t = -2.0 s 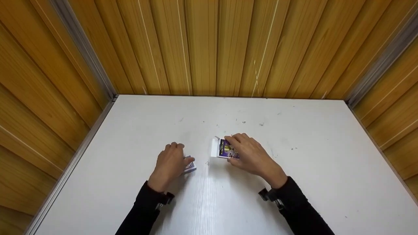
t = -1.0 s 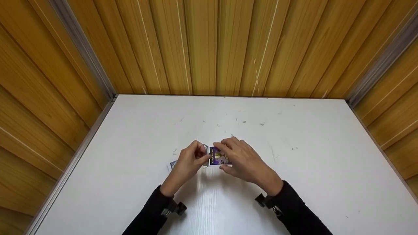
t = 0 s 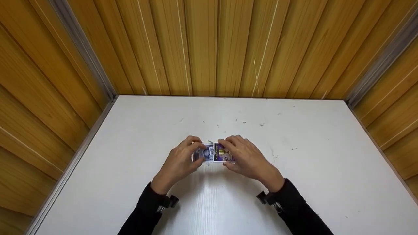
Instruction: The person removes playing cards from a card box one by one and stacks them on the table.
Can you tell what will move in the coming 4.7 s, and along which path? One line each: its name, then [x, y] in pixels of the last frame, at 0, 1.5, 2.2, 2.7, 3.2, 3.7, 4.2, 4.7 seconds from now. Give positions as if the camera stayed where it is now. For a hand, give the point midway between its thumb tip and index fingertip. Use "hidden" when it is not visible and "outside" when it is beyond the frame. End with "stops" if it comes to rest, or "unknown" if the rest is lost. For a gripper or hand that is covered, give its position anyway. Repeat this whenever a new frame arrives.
blue-backed playing card: [204, 153] [188, 145] [185, 154] [184, 160] [186, 163] stops
left hand: [208, 157] [191, 154] [186, 163] [184, 170] [185, 171] [188, 173] [188, 166] [185, 166]

